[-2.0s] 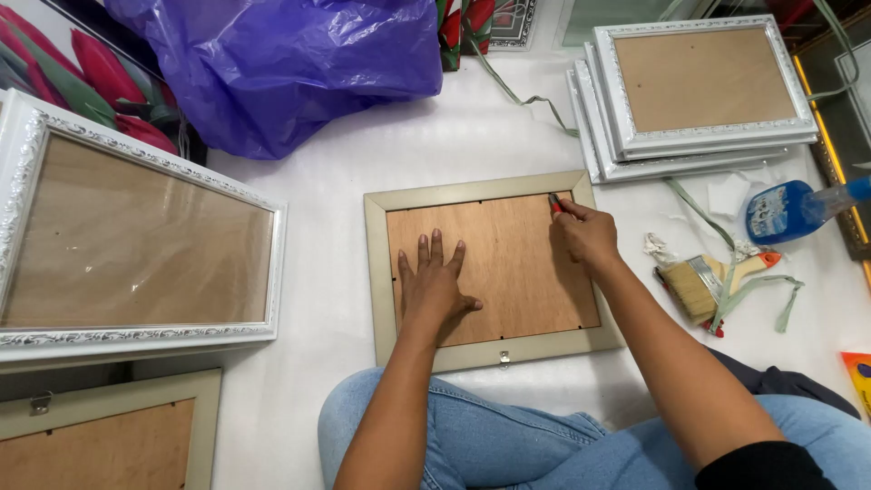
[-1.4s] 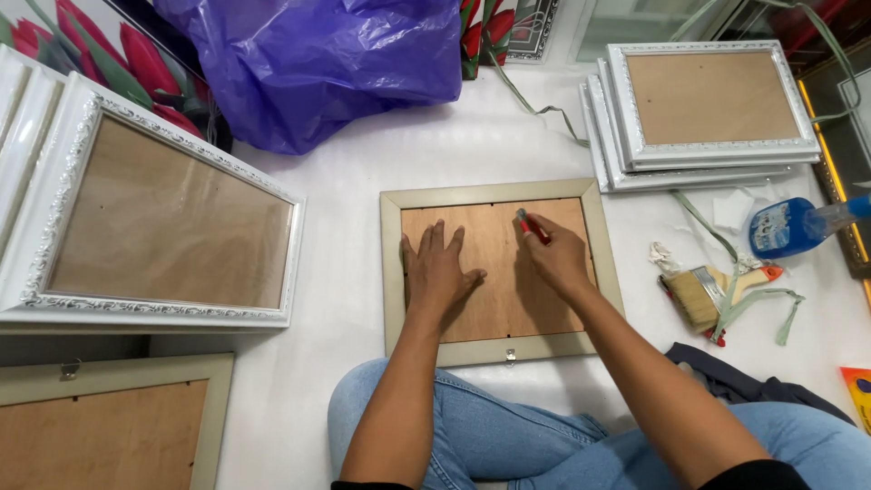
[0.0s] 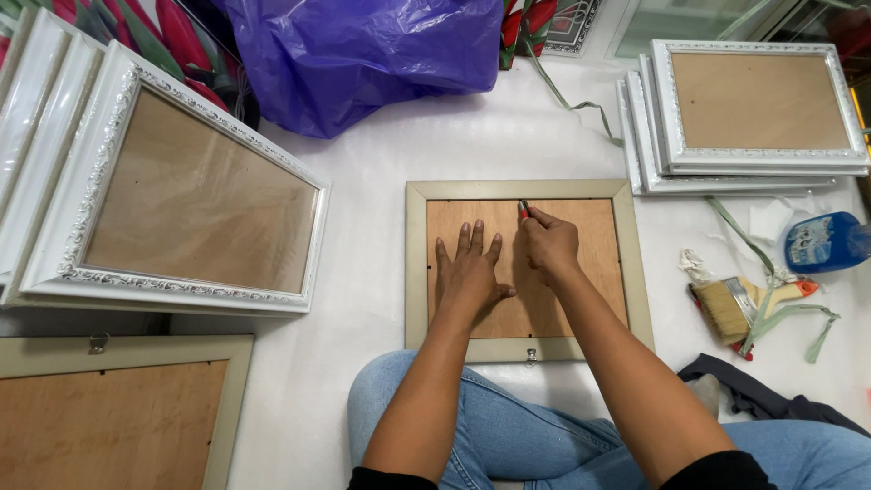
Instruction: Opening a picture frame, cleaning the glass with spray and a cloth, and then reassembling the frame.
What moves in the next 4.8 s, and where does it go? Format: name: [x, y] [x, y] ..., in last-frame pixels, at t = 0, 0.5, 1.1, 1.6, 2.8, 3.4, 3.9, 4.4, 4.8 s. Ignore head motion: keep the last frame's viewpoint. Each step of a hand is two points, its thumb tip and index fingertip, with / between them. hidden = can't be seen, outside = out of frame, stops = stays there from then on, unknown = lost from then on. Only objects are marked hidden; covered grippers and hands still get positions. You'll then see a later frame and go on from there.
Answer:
red utility knife: [527, 218] [520, 210] [458, 257] [446, 263] [638, 358] [550, 315] [541, 321] [576, 313] [633, 309]
left hand: [514, 291]/[497, 238] [484, 233]/[464, 204] [398, 248]/[379, 248] [400, 257]/[395, 247] [478, 298]/[453, 256] [520, 365]/[517, 322] [517, 366]/[519, 322] [516, 358]/[521, 327] [512, 362]/[517, 334]
right hand: [529, 224]/[533, 212] [520, 216]/[534, 212] [459, 259]/[461, 254] [454, 262]/[449, 258] [660, 365]/[637, 345] [555, 320]/[555, 309] [545, 325]/[547, 317] [578, 318]/[576, 307] [635, 317]/[632, 302]

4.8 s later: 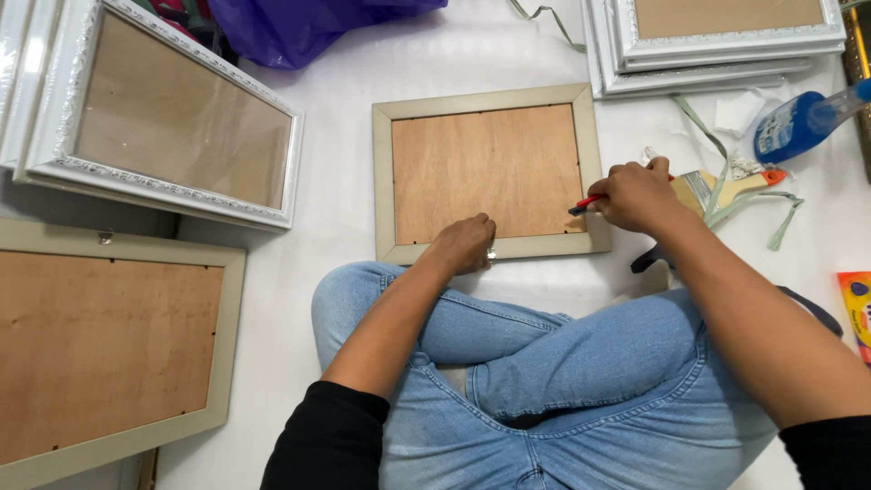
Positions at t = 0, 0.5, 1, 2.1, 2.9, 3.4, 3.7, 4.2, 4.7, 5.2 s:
red utility knife: [592, 203] [584, 209] [575, 214] [630, 146] [420, 216] [411, 227] [407, 231] [418, 255] [411, 255] [517, 173]
left hand: [482, 266]/[485, 239] [531, 268]/[527, 227] [573, 260]/[558, 225] [574, 255]/[565, 230] [387, 224]/[367, 211] [385, 222]/[372, 210] [386, 223]/[374, 209] [393, 224]/[375, 207] [395, 223]/[376, 207] [439, 213]/[422, 169]
right hand: [593, 209]/[593, 197] [588, 212]/[590, 206] [584, 217]/[581, 213] [624, 151]/[635, 155] [418, 224]/[420, 211] [409, 230]/[409, 219] [403, 232]/[408, 225] [424, 268]/[413, 242] [418, 263]/[415, 248] [506, 185]/[513, 177]

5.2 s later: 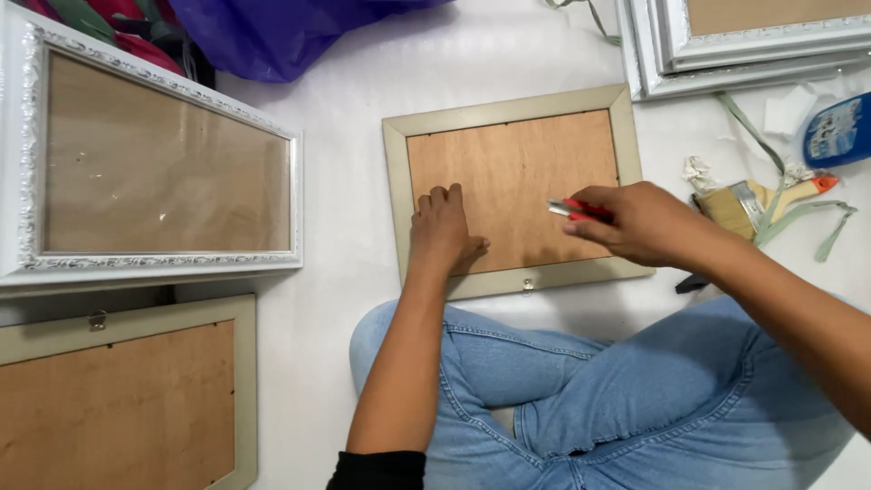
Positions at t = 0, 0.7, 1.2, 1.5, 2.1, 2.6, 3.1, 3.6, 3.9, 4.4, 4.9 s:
red utility knife: [582, 211] [626, 152] [639, 148] [654, 148] [642, 162] [641, 160] [624, 186] [594, 203] [588, 200] [625, 185] [630, 175]
left hand: [479, 243]/[454, 191] [513, 186]/[482, 181] [507, 251]/[495, 191] [550, 224]/[552, 193] [570, 221]/[583, 200] [577, 229]/[594, 202] [572, 237]/[594, 205] [568, 228]/[603, 193] [568, 224]/[593, 188] [574, 209]/[595, 172] [577, 214]/[601, 177]
right hand: [572, 229]/[573, 211] [621, 165]/[630, 165] [638, 163]/[641, 160] [653, 165]/[659, 155] [644, 180]/[643, 165] [648, 186]/[643, 170] [622, 214]/[624, 216] [605, 243]/[604, 194] [596, 223]/[599, 188] [622, 204]/[633, 191] [640, 201]/[638, 192]

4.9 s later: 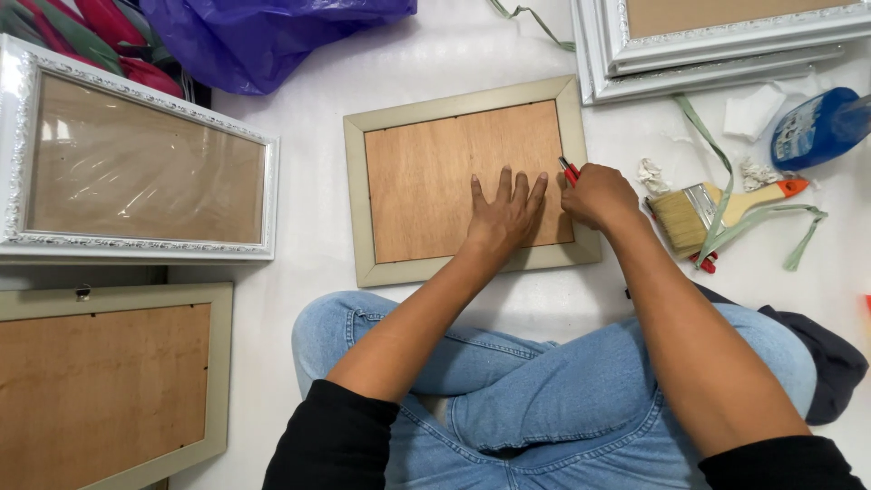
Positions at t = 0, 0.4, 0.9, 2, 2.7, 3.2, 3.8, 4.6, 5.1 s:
beige picture frame with glass: [468, 181] [468, 181] [466, 182] [461, 183] [424, 178] [434, 171] [439, 169] [471, 168] [474, 175]
plywood backing board: [468, 181] [468, 181] [465, 183] [456, 186] [405, 184] [411, 178] [410, 178] [447, 172] [445, 176]
red utility knife: [572, 174] [571, 175] [588, 171] [589, 164] [385, 252] [403, 233] [403, 215] [470, 256] [475, 245]
left hand: [519, 212]/[541, 176] [470, 224]/[444, 172] [371, 208]/[358, 218] [353, 179]/[360, 210] [329, 172]/[345, 205] [336, 173]/[354, 201] [340, 172]/[355, 199] [386, 190]/[368, 207] [366, 176]/[368, 209]
right hand: [579, 198]/[584, 191] [578, 203]/[584, 186] [588, 201]/[600, 194] [588, 194]/[605, 185] [390, 256]/[377, 245] [405, 247]/[392, 230] [407, 233]/[399, 211] [477, 275]/[461, 232] [482, 265]/[482, 249]

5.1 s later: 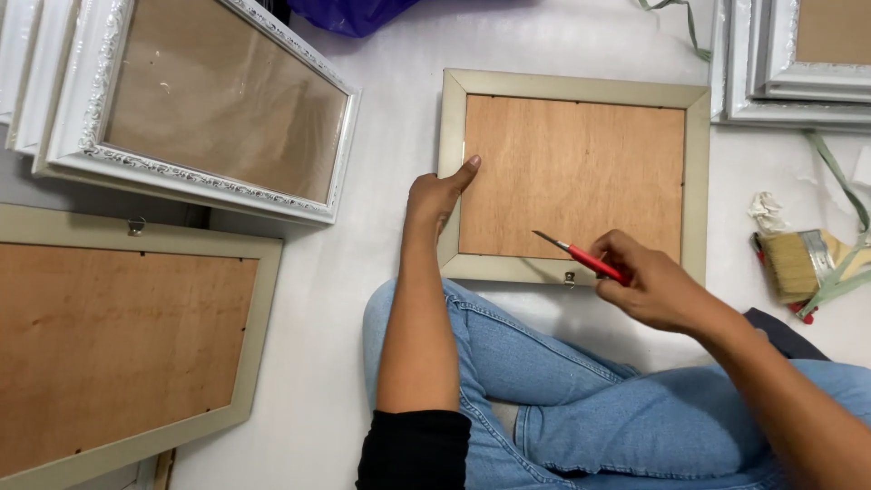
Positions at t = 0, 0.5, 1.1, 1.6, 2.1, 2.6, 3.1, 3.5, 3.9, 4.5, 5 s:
plywood backing board: [573, 178] [573, 178] [573, 178] [573, 178] [577, 181] [578, 181] [580, 178] [594, 184] [574, 158] [382, 98] [259, 109]
red utility knife: [592, 261] [547, 280] [539, 273] [535, 271] [556, 282] [576, 287] [742, 234] [770, 237] [776, 255] [760, 237] [769, 277]
left hand: [480, 158]/[455, 192] [477, 147]/[443, 187] [488, 164]/[440, 185] [477, 250]/[449, 181] [485, 254]/[453, 180] [494, 259]/[517, 194] [517, 234]/[535, 204] [532, 224]/[543, 204] [507, 226]/[546, 200] [371, 201]/[378, 242] [235, 187]/[235, 185]
right hand: [599, 285]/[596, 266] [553, 289]/[543, 271] [547, 285]/[541, 261] [546, 283]/[539, 259] [565, 295]/[560, 269] [582, 300]/[579, 273] [703, 250]/[697, 254] [716, 250]/[716, 248] [735, 231]/[724, 208] [710, 235]/[702, 228] [758, 257]/[754, 265]

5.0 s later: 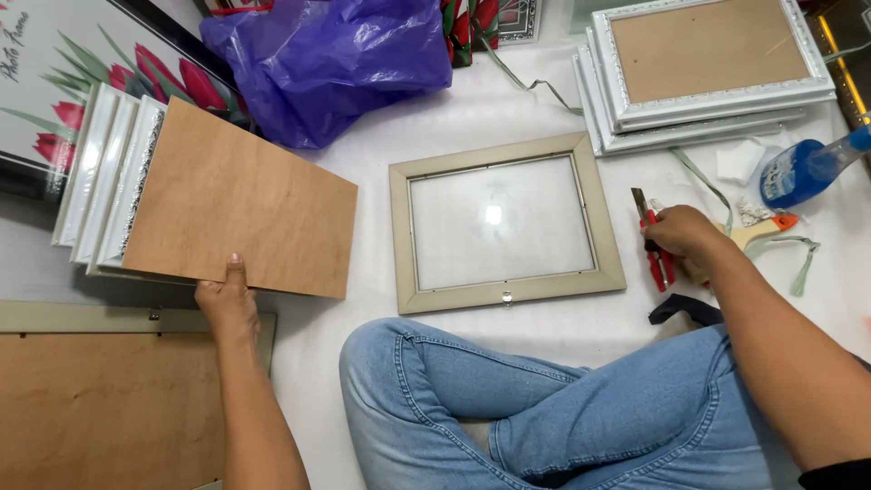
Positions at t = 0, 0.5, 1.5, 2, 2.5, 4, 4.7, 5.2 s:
crumpled white tissue: [655, 202] [655, 202] [576, 214] [598, 212] [646, 221] hidden [674, 215] hidden
blue spray bottle: [803, 170] [803, 170] [803, 170] [803, 170] [803, 170] [803, 170] [795, 175] [668, 213]
left hand: [233, 257]/[233, 258] [264, 261]/[234, 309] [414, 225]/[391, 229] [414, 227]/[398, 230] [419, 233]/[398, 233] [419, 231]/[398, 232] [415, 236]/[392, 237] [408, 234]/[385, 235]
right hand: [651, 235]/[654, 243] [688, 209]/[684, 206] [586, 214]/[582, 209] [609, 217]/[612, 218] [658, 219]/[667, 213] [657, 254]/[665, 254] [824, 142]/[851, 140] [645, 168]/[648, 164]

